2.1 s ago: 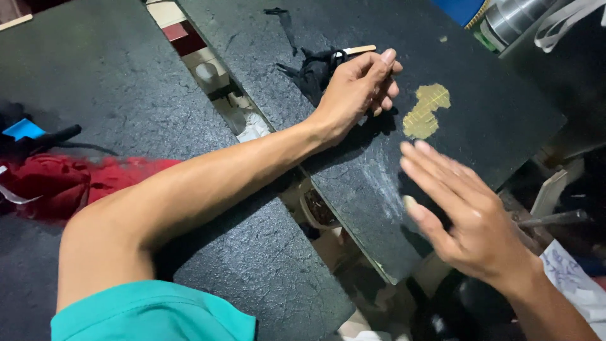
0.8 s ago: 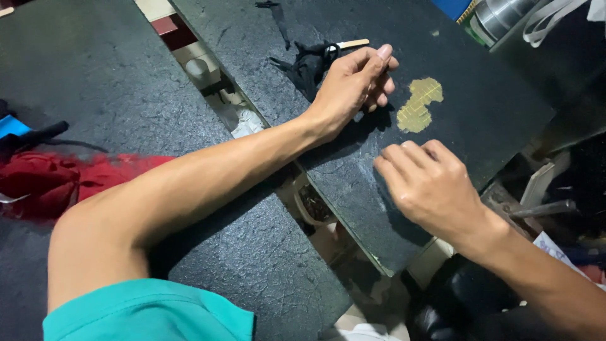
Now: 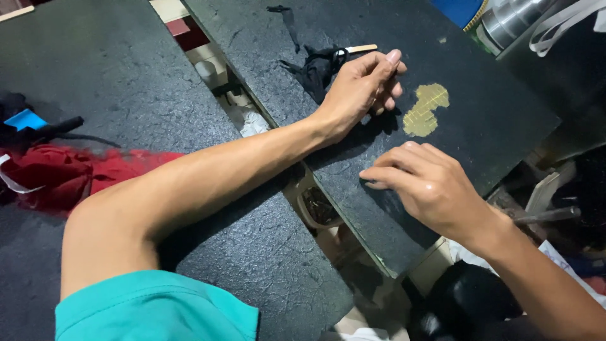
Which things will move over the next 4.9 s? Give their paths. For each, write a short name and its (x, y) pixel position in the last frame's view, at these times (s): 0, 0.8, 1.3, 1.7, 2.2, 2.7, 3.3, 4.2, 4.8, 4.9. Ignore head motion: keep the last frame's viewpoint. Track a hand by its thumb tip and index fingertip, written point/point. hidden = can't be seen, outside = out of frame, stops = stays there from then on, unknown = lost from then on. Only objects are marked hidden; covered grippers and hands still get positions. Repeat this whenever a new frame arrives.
left hand: (396, 54)/(402, 74) (398, 54)/(403, 75) (397, 55)/(403, 75) (397, 55)/(402, 76) (407, 68)/(408, 75) (415, 91)/(420, 66) (413, 79)/(424, 74) (415, 86)/(432, 73) (413, 79)/(419, 85) (410, 78)/(412, 84)
right hand: (384, 171)/(366, 176) (383, 166)/(373, 178) (362, 186)/(357, 176) (366, 171)/(364, 181) (393, 151)/(391, 162) (459, 80)/(428, 84) (450, 95)/(424, 83) (464, 91)/(424, 82) (427, 104)/(415, 90) (420, 107)/(414, 92)

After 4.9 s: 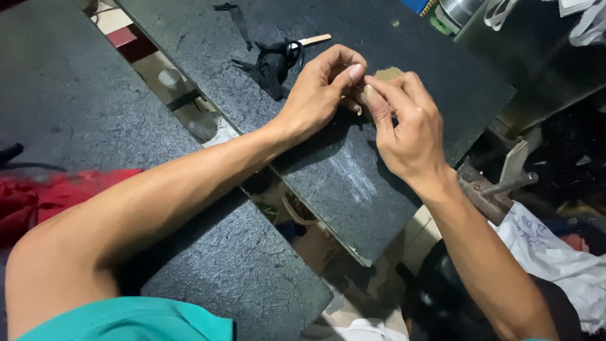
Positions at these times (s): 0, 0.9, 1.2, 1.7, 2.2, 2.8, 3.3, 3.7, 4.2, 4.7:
left hand: (360, 67)/(363, 72) (349, 60)/(354, 52) (343, 47)/(360, 53) (348, 49)/(362, 64) (349, 47)/(360, 66) (351, 47)/(362, 66) (348, 45)/(361, 65) (351, 47)/(363, 65) (348, 45)/(359, 69) (351, 49)/(365, 69)
right hand: (372, 94)/(366, 80) (412, 90)/(401, 80) (415, 86)/(406, 84) (405, 84)/(401, 84) (418, 66)/(415, 79) (408, 81)/(400, 84) (410, 77)/(408, 85) (406, 79)/(403, 78) (416, 72)/(416, 87) (409, 90)/(400, 76)

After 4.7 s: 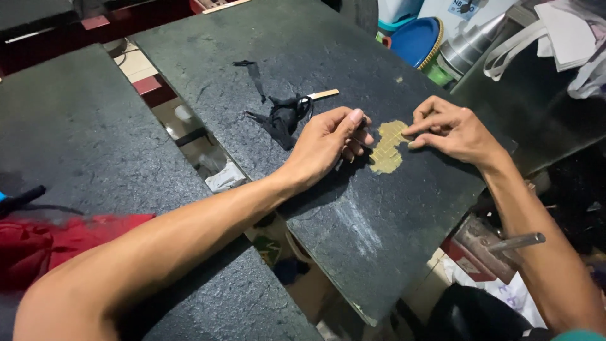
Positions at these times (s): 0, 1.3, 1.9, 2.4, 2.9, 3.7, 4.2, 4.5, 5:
small dark ball of residue: hidden hidden hidden hidden (372, 134) (366, 129) (370, 130) (372, 132) (383, 149)
left hand: (358, 111)/(371, 128) (359, 110)/(371, 125) (360, 109)/(372, 125) (368, 120)/(379, 128) (375, 142)/(385, 125) (376, 138)/(376, 121) (380, 141)/(378, 118) (381, 143)/(379, 121) (396, 166)/(398, 137)
right hand: (414, 143)/(405, 131) (422, 128)/(413, 112) (415, 133)/(417, 141) (448, 100)/(446, 120) (523, 72)/(429, 100) (409, 123)/(383, 135) (394, 136)/(397, 146) (400, 114)/(395, 144) (391, 120)/(405, 165)

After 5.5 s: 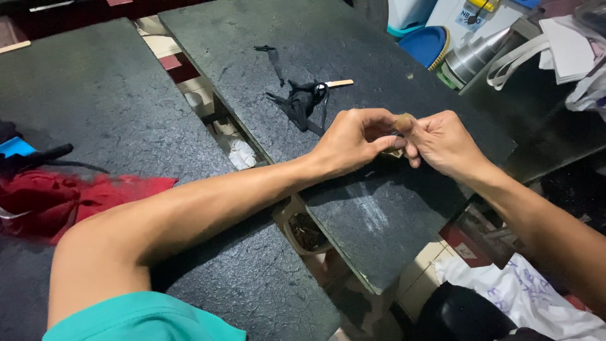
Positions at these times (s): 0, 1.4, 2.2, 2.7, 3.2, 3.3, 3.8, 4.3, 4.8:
left hand: (403, 144)/(408, 126) (391, 113)/(391, 116) (387, 116)/(391, 110) (378, 106)/(393, 110) (387, 102)/(391, 118) (390, 105)/(392, 119) (387, 127)/(395, 119) (379, 126)/(394, 119) (380, 128)/(391, 114)
right hand: (397, 112)/(409, 155) (439, 105)/(437, 115) (422, 117)/(429, 124) (421, 115)/(428, 125) (431, 103)/(432, 116) (419, 120)/(426, 116) (421, 117)/(428, 122) stops

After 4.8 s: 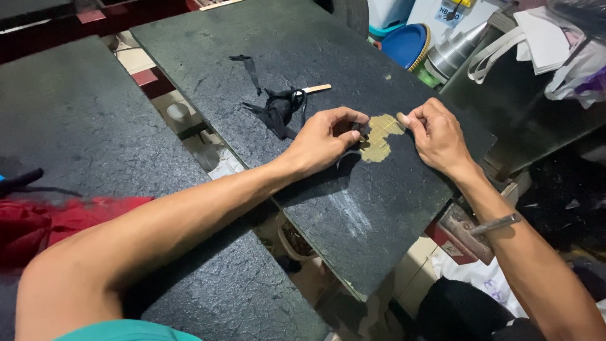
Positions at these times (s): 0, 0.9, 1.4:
left hand: (358, 133)/(368, 118) (366, 137)/(376, 128) (371, 136)/(375, 122)
right hand: (404, 118)/(410, 123) (433, 101)/(437, 107) (424, 99)/(418, 113)

